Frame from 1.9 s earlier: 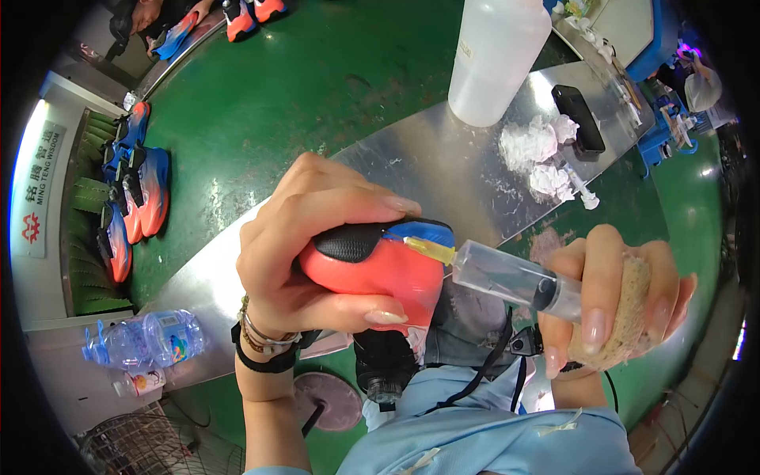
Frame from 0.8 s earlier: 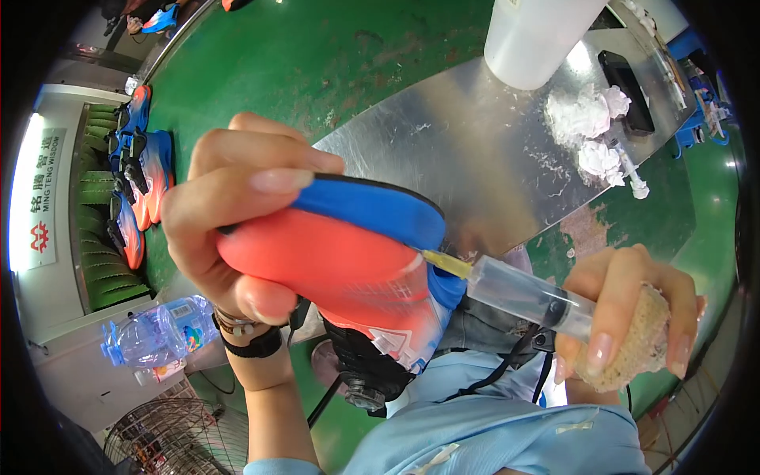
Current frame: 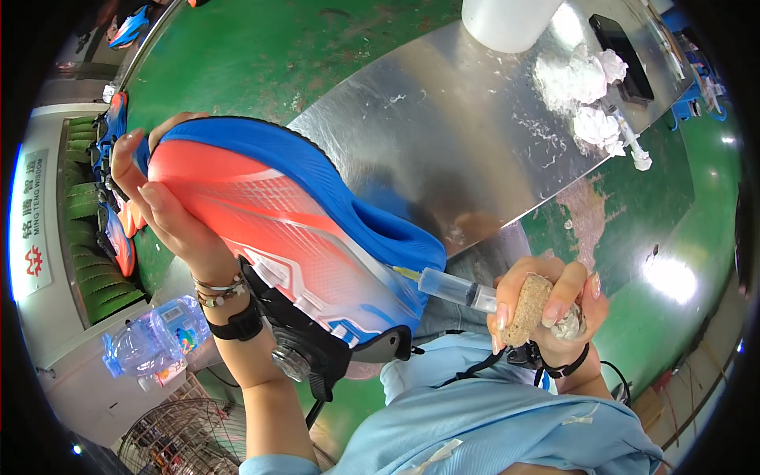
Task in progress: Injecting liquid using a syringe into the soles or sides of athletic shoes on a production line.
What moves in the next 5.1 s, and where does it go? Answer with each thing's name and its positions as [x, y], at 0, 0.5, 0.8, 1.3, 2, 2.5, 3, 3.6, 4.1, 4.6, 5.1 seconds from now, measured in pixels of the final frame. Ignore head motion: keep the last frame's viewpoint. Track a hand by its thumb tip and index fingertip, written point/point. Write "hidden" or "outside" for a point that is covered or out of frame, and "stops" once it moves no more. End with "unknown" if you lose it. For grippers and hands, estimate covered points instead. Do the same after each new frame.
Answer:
syringe with tan pad: [463, 292] [489, 288] [475, 268] [442, 266] [444, 312] [507, 358] [573, 350] [565, 333] [542, 331] [607, 305] [642, 184]
coral and blue athletic shoe: [303, 243] [314, 244] [317, 220] [325, 262] [356, 278] [363, 267] [390, 247] [395, 226] [369, 207] [349, 204] [128, 152]
left hand: [135, 188]/[144, 130] [155, 172]/[158, 143] [190, 194]/[191, 183] [272, 341]/[276, 325] [377, 374]/[372, 329] [422, 361]/[443, 302] [445, 313]/[476, 223] [446, 274]/[471, 186] [404, 198]/[457, 175] [402, 194]/[440, 180] [143, 184]/[153, 180]
right hand: [606, 272]/[551, 323] [611, 272]/[553, 325] [581, 279]/[502, 306] [538, 275]/[489, 273] [537, 326]/[479, 319] [631, 402]/[555, 412] [625, 469]/[624, 469] outside/[572, 453] outside/[528, 453] [589, 470]/[607, 438] [624, 298]/[651, 207]

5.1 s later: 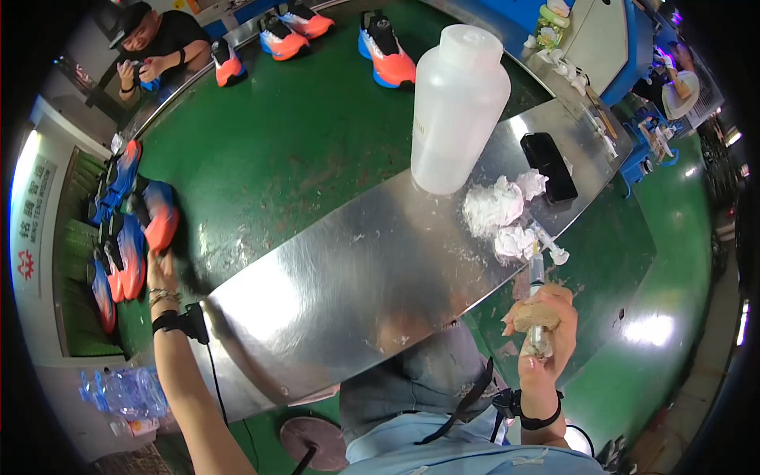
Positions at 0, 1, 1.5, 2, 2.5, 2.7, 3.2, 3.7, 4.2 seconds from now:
syringe with tan pad: [537, 280] [519, 255] [517, 257] [513, 282] [480, 399] [481, 397] [487, 392] [451, 365] [416, 356]
coral and blue athletic shoe: [387, 53] [412, 49] [301, 379] [317, 359] [362, 354] [373, 356] [370, 360] [339, 342] [314, 321]
left hand: [159, 243]/[167, 242] [377, 94]/[384, 108] [271, 434]/[278, 422] [245, 343]/[225, 281] [364, 422]/[338, 306] [375, 444]/[353, 318] [373, 437]/[347, 312] [298, 379]/[287, 285] [255, 291]/[217, 225]
right hand: [524, 358]/[550, 294] [541, 308]/[536, 266] [545, 295]/[527, 262] [581, 314]/[536, 289] [625, 444]/[573, 451] [623, 433]/[571, 446] [594, 430]/[565, 455] [588, 383]/[520, 422] [530, 355]/[467, 391]

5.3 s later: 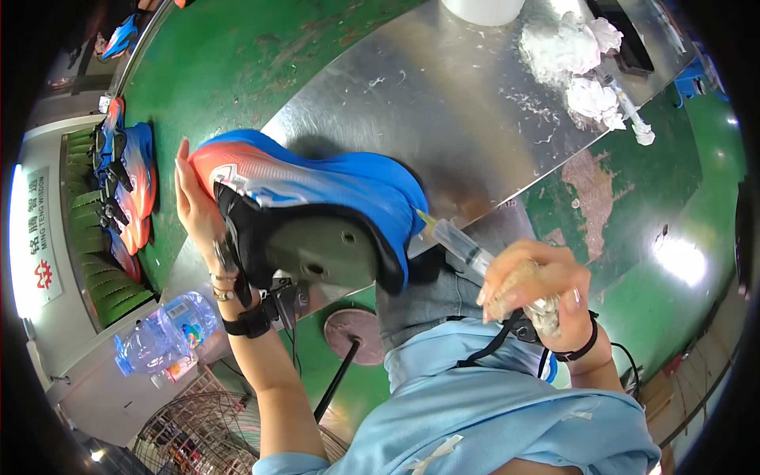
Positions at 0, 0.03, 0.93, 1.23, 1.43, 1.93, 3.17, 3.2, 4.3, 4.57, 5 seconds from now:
syringe with tan pad: [469, 252] [467, 247] [457, 257] [467, 277] [471, 303] [543, 356] [593, 311] [592, 309] [642, 259] [624, 185] [577, 122]
coral and blue athletic shoe: [311, 208] [309, 207] [366, 248] [367, 251] [358, 254] [374, 248] [415, 184] [412, 177] [251, 111] [143, 144] [143, 164]
left hand: [183, 168]/[181, 146] [189, 170]/[180, 151] [374, 354]/[370, 319] [388, 361]/[389, 312] [388, 360]/[393, 314] [429, 339]/[461, 276] [487, 227]/[504, 162] [484, 216]/[502, 163] [290, 133]/[328, 122] [150, 164]/[165, 158] [183, 131]/[191, 124]
right hand: [575, 286]/[492, 304] [568, 282]/[486, 297] [572, 267]/[507, 228] [586, 273]/[494, 265] [573, 311]/[504, 295] [671, 403]/[576, 434] [580, 437]/[607, 431] [578, 435]/[603, 430] [603, 393]/[615, 330] [621, 298]/[625, 224] [608, 185]/[587, 140]

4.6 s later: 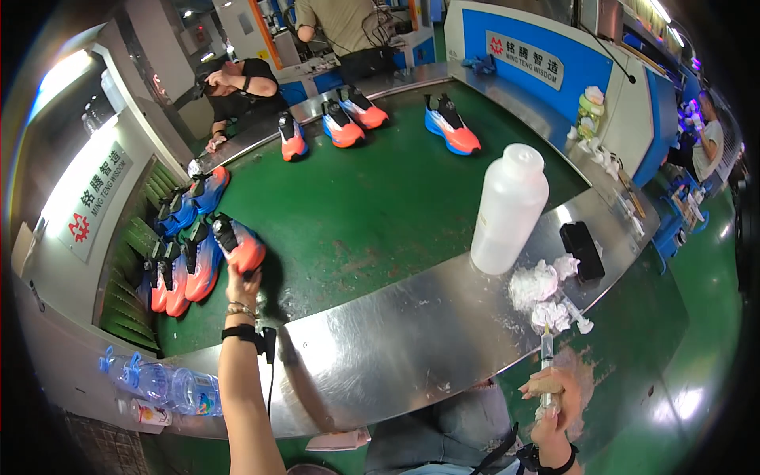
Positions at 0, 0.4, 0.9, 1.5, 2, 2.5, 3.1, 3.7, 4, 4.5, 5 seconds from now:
syringe with tan pad: [547, 354] [533, 329] [537, 340] [534, 329] [534, 335] [539, 347] [537, 343] [528, 382] [524, 377] [493, 364] [463, 372]
coral and blue athletic shoe: [237, 243] [225, 257] stops
coral and blue athletic shoe: [451, 126] [451, 126] [451, 126] [446, 132] [392, 229] [380, 319] [359, 404] [441, 370] [441, 358] [410, 345] [379, 345]
left hand: [236, 263]/[245, 266] [273, 260]/[279, 259] [430, 186]/[438, 195] [448, 153]/[442, 165] [368, 264]/[370, 272] [348, 362]/[358, 364] [313, 380]/[293, 356] [445, 387]/[431, 319] [439, 405]/[440, 314] [398, 335]/[382, 260] [350, 284]/[349, 241]
right hand: [548, 408]/[551, 373] [546, 359]/[539, 338] [552, 357]/[542, 343] [545, 353]/[533, 347] [542, 351]/[533, 342] [549, 345]/[542, 330] [553, 345]/[543, 331] [630, 381]/[602, 402] [619, 357]/[601, 389] [573, 362]/[559, 370] [550, 370]/[506, 377]

